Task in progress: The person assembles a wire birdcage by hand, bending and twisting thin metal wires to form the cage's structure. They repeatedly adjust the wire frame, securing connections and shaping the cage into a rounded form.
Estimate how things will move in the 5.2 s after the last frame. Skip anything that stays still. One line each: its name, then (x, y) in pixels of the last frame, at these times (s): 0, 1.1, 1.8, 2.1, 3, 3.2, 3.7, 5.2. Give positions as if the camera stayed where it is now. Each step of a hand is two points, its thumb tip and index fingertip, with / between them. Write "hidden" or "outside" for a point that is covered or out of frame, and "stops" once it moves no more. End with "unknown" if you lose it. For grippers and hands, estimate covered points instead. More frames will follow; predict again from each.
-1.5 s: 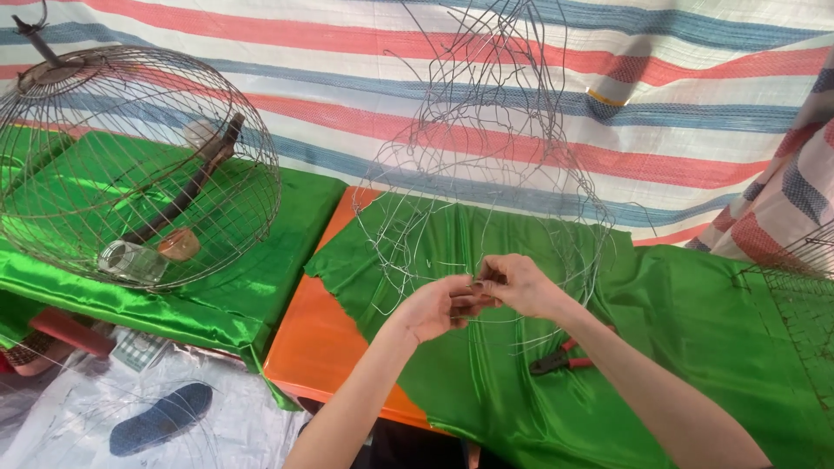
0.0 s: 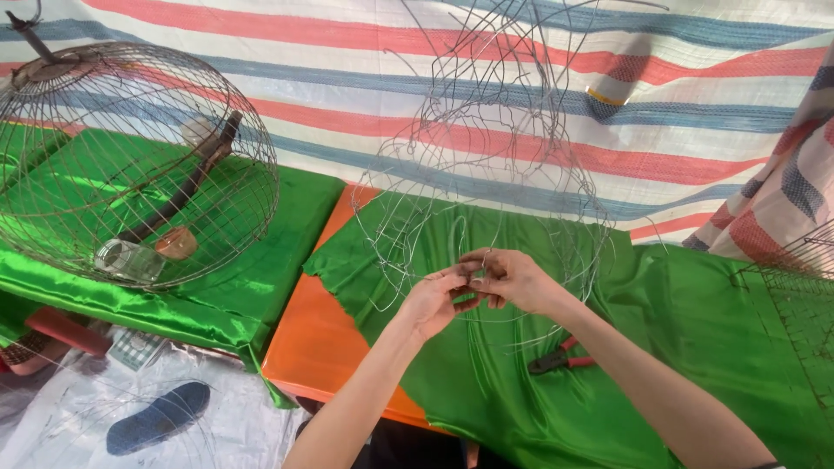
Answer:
left hand: (468, 280)/(478, 264) (461, 253)/(470, 248) (480, 388)/(494, 362) (446, 383)/(464, 360) (473, 357)/(465, 331) (471, 348)/(470, 315) (476, 350)/(485, 321) (492, 293)/(479, 263)
right hand: (471, 285)/(464, 260) (467, 285)/(456, 278) (471, 280)/(464, 294) (464, 286)/(458, 297) (469, 280)/(468, 288) (473, 277)/(472, 285) (473, 275)/(471, 281) (469, 335)/(467, 325)

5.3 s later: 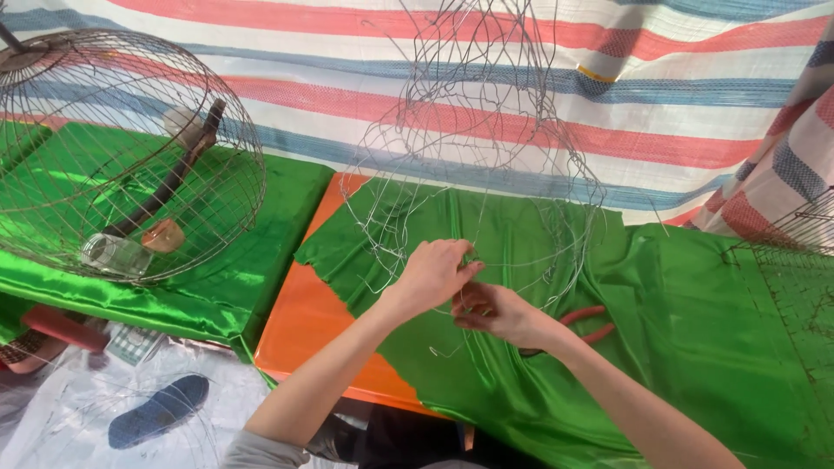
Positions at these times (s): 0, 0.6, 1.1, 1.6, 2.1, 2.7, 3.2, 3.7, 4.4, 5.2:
unfinished silver wire birdcage frame: (474, 156) (477, 157) (473, 154) (473, 147) (473, 140) (476, 141) (476, 146) (476, 143) stops
left hand: (478, 264)/(471, 253) (478, 237)/(462, 256) (477, 232)/(453, 254) (478, 213)/(457, 239) (477, 201)/(454, 226) (485, 204)/(461, 228) (480, 204)/(456, 232) (483, 200)/(464, 230) (459, 205)/(470, 197) (443, 262)/(454, 253)
right hand: (455, 320)/(451, 306) (460, 310)/(457, 315) (468, 302)/(462, 287) (486, 263)/(461, 264) (484, 257)/(469, 267) (477, 271)/(464, 284) (464, 300)/(440, 293) (460, 298)/(437, 285) (470, 287)/(457, 267) (472, 278)/(463, 262)

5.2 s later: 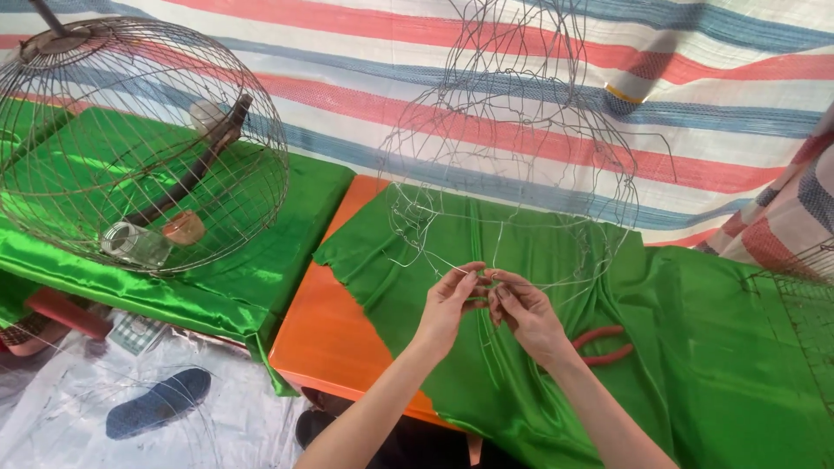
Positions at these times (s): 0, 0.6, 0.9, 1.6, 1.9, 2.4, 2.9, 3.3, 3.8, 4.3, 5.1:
unfinished silver wire birdcage frame: (509, 154) (513, 151) (513, 156) (512, 155) (510, 155) (513, 147) (512, 153) (512, 152) (515, 137) (513, 143) (508, 156)
left hand: (473, 275)/(483, 266) (475, 275)/(478, 268) (426, 268)/(411, 259) (441, 267)/(441, 255) (438, 266)/(443, 259) (437, 255)/(448, 250) (438, 261)/(447, 254) (432, 261)/(442, 247) (430, 239)/(444, 236) (446, 248)/(441, 240) (444, 263)/(437, 252)
right hand: (501, 293)/(492, 275) (505, 284)/(501, 268) (507, 288)/(505, 271) (503, 297)/(501, 282) (500, 301)/(498, 285) (502, 292)/(498, 282) (501, 298)/(500, 286) (499, 297)/(498, 285) (508, 275)/(507, 261) (503, 280)/(501, 265) (484, 299)/(475, 288)

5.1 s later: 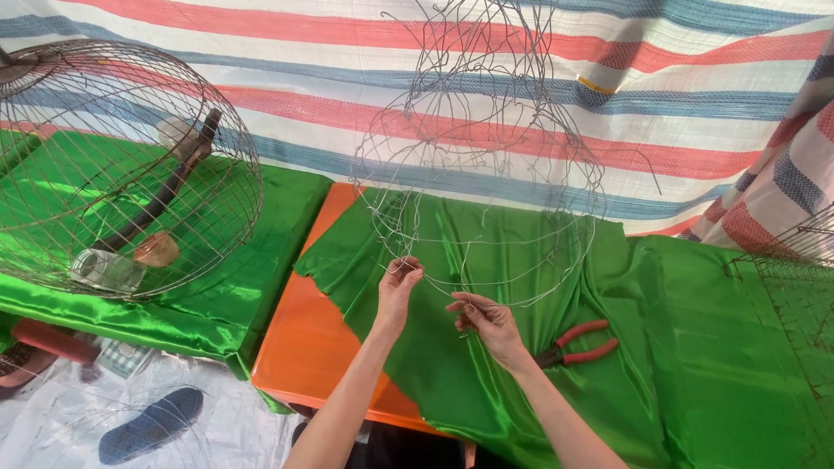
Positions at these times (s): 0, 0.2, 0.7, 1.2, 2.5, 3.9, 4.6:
unfinished silver wire birdcage frame: (480, 159) (480, 161) (480, 162) (478, 160) (480, 156) (482, 142) (482, 139)
left hand: (422, 271)/(416, 260) (418, 271)/(412, 258) (443, 305)/(449, 291) (434, 292)/(427, 270) (459, 296)/(463, 280) (438, 274)/(440, 265) (455, 276)/(444, 268)
right hand: (465, 305)/(455, 295) (464, 306)/(453, 296) (465, 307)/(454, 296) (464, 306)/(453, 296) (461, 300)/(454, 280) (463, 286)/(472, 247) (456, 285)/(486, 240)

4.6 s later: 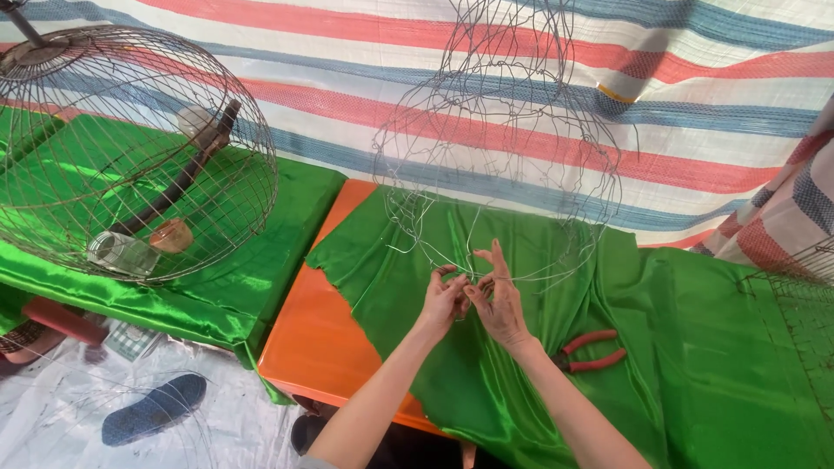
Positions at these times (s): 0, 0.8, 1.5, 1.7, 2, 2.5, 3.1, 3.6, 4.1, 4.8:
unfinished silver wire birdcage frame: (499, 141) (499, 144) (496, 148) (497, 147) (497, 145) (495, 146) (492, 147) (494, 146) (498, 152) (500, 174)
left hand: (464, 276)/(454, 268) (467, 278)/(456, 271) (454, 278)/(456, 272) (454, 278)/(458, 272) (454, 278)/(458, 273) (455, 279)/(459, 274) (454, 281)/(458, 279) (457, 285)/(464, 281) (456, 285)/(463, 282) (438, 305)/(444, 301)
right hand: (466, 284)/(498, 241) (465, 310)/(482, 272) (512, 294)/(501, 291) (513, 288)/(501, 284) (518, 290)/(500, 284) (510, 290)/(501, 282) (583, 283)/(577, 273) (589, 218)/(596, 213) (599, 217)/(590, 208) (606, 246)/(600, 232)

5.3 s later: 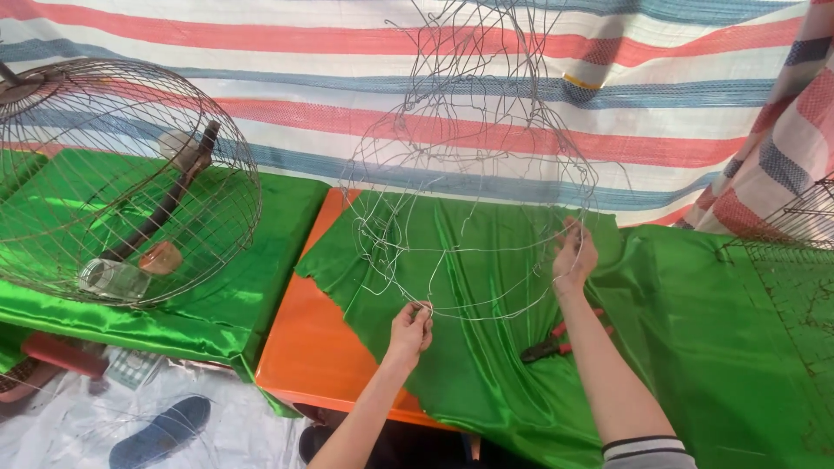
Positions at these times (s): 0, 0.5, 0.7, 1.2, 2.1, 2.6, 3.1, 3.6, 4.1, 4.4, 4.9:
unfinished silver wire birdcage frame: (470, 169) (459, 174) (458, 170) (457, 168) (454, 167) (453, 166) (451, 169) (445, 173) (456, 180) (464, 196) (460, 205)
left hand: (424, 309)/(429, 305) (425, 309)/(430, 306) (426, 309)/(431, 307) (427, 309)/(433, 305) (429, 309)/(434, 308) (428, 308)/(433, 307) (426, 309)/(434, 308) (425, 310)/(432, 305) (414, 312)/(421, 307) (410, 320)/(418, 319) (394, 325)/(399, 317)
right hand: (575, 231)/(568, 219) (560, 252)/(573, 242) (573, 245)/(581, 240) (564, 240)/(579, 232) (555, 276)/(539, 269) (578, 281)/(553, 270) (573, 203)/(571, 200) (529, 171)/(525, 183) (537, 194)/(523, 177) (559, 226)/(546, 207) (545, 234)/(536, 215)

